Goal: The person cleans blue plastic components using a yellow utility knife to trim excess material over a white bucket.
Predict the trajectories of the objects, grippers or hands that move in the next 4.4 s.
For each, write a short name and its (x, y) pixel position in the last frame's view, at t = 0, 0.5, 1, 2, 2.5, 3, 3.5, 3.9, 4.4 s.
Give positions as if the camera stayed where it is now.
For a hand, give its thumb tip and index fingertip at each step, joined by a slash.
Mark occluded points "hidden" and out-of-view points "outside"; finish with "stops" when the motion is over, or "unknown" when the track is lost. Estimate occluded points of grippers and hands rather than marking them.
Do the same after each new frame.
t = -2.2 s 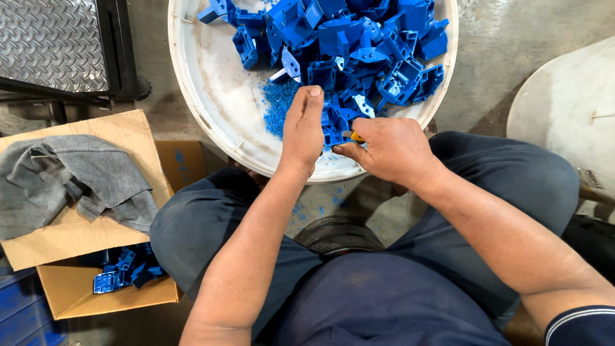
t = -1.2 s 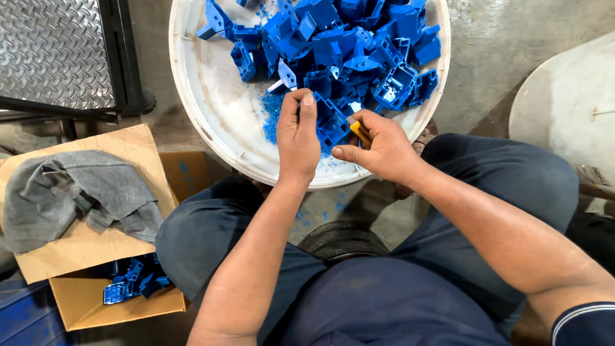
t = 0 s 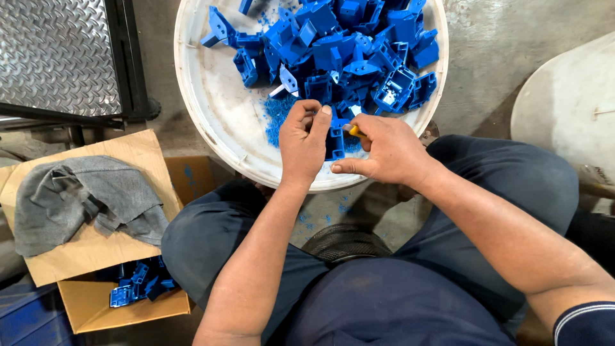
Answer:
yellow utility knife: (355, 130) (355, 131) (356, 137) (356, 148) (359, 147) (360, 122) (361, 124) (359, 128) (356, 131)
left hand: (326, 109)/(324, 113) (328, 111)/(324, 113) (330, 112)/(324, 114) (328, 109)/(324, 112) (322, 105)/(319, 112) (316, 109)/(326, 121) (318, 110)/(326, 121) (317, 112)/(326, 121) (321, 113)/(331, 124)
right hand: (335, 175)/(354, 133) (334, 178)/(360, 137) (332, 175)/(363, 144) (331, 169)/(369, 156) (335, 159)/(369, 155) (336, 157)/(359, 128) (337, 159)/(365, 134) (334, 161)/(363, 136) (333, 162)/(361, 140)

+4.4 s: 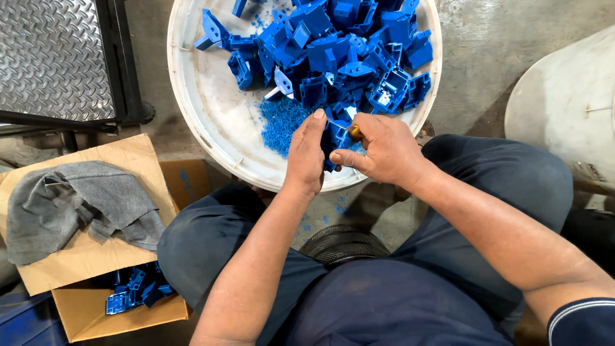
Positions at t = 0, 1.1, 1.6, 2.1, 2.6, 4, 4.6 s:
blue plastic component: (334, 142) (332, 132) (335, 131) (330, 133) (331, 129) (330, 139) (332, 140)
left hand: (319, 114)/(329, 124) (317, 113)/(324, 133) (319, 114)/(326, 132) (316, 111)/(321, 125) (323, 135)/(322, 127) (322, 110)/(328, 125) (326, 111)/(329, 129)
right hand: (332, 162)/(359, 140) (331, 153)/(359, 132) (333, 152)/(362, 141) (338, 152)/(360, 135) (332, 153)/(362, 141) (333, 178)/(353, 130) (329, 178)/(356, 136)

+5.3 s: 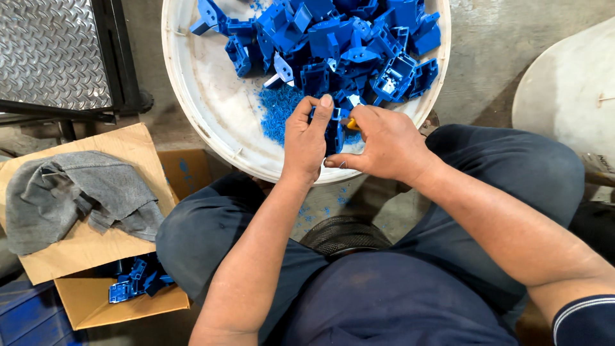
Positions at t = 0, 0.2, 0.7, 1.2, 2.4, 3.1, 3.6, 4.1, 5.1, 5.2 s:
blue plastic component: (333, 131) (333, 131) (331, 129) (331, 128) (325, 121) (329, 118) (327, 118) (333, 129) (326, 125) (326, 124)
yellow utility knife: (352, 123) (350, 127) (350, 126) (351, 131) (355, 138) (357, 127) (356, 132) (356, 109) (360, 125) (358, 122)
left hand: (326, 99)/(329, 117) (327, 100)/(329, 118) (325, 98)/(328, 116) (323, 98)/(328, 117) (302, 98)/(308, 104) (304, 107)/(310, 103) (303, 105)/(311, 105) (321, 103)/(326, 110) (308, 91)/(311, 107) (308, 89)/(311, 105)
right hand: (329, 168)/(357, 128) (328, 165)/(357, 131) (328, 163)/(355, 129) (327, 164)/(355, 134) (330, 154)/(359, 146) (334, 142)/(362, 140) (335, 140)/(364, 145) (361, 109)/(365, 109) (344, 144)/(351, 120) (338, 147)/(349, 118)

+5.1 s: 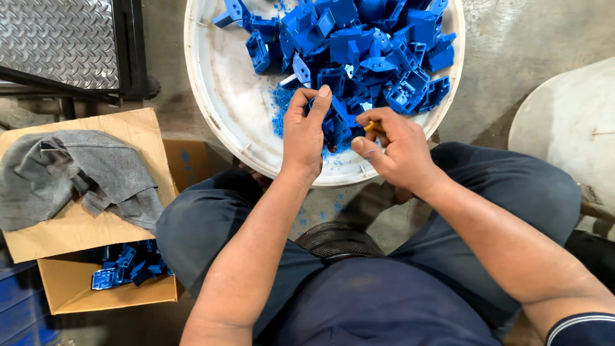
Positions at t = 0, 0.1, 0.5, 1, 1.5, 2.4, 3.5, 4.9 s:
left hand: (325, 89)/(324, 105) (325, 87)/(324, 104) (329, 92)/(328, 105) (330, 92)/(331, 105) (330, 92)/(330, 107) (336, 93)/(333, 108) (329, 91)/(328, 108) (335, 92)/(331, 109)
right hand: (354, 143)/(362, 122) (347, 147)/(360, 120) stops

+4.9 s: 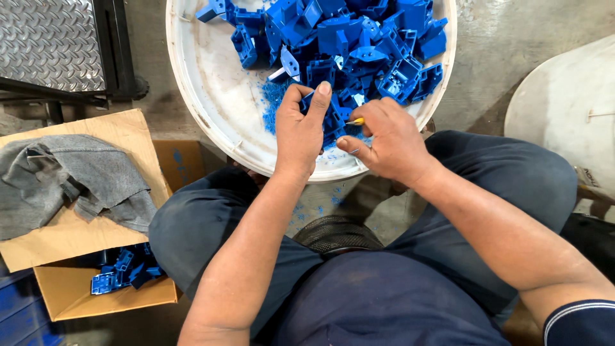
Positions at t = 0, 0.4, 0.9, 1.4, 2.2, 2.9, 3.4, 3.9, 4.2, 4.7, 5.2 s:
blue plastic component: (332, 120) (333, 121) (331, 123) (337, 118) (305, 110) (318, 119) (305, 129) (281, 117) (267, 110) (308, 122) (323, 124)
yellow utility knife: (357, 121) (353, 128) (355, 138) (366, 120) (344, 130) (329, 141) (326, 134) (325, 115) (331, 125) (331, 141) (335, 141)
left hand: (324, 87)/(321, 105) (331, 89)/(324, 108) (329, 90)/(323, 107) (343, 102)/(330, 101) (293, 91)/(292, 92) (305, 102)/(303, 109) (291, 119)/(291, 115) unknown
right hand: (337, 146)/(355, 122) (332, 156)/(353, 124) (333, 155)/(362, 139) (347, 133)/(363, 126) (350, 139)/(333, 131) (334, 147)/(332, 158) (332, 153)/(330, 146) (329, 135)/(329, 130) (330, 154)/(314, 127) (338, 153)/(330, 138) (343, 151)/(342, 146)

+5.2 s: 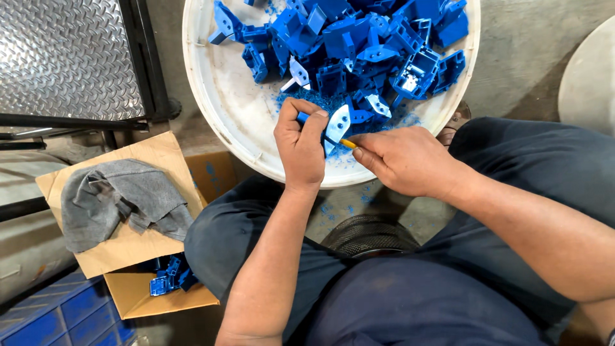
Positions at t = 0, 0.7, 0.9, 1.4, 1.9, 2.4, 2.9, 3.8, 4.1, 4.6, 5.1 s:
yellow utility knife: (349, 144) (349, 141) (353, 138) (352, 142) (353, 139) (354, 147) (351, 145) (349, 146) (344, 162) (346, 157) (350, 148)
left hand: (321, 113)/(316, 118) (316, 113)/(313, 119) (316, 113)/(313, 119) (320, 114)/(318, 120) (321, 115)/(319, 120) (320, 113)/(317, 118) (324, 112)/(317, 97) (324, 112)/(318, 124) stops
right hand: (356, 154)/(358, 148) (357, 152)/(360, 149) (360, 147)/(364, 147) (359, 153)/(368, 155) (360, 151)/(366, 152) (361, 157)/(365, 154) (361, 153)/(353, 148) (356, 154)/(359, 155) (353, 162)/(355, 176) (354, 168)/(349, 156) (355, 159)/(355, 151)

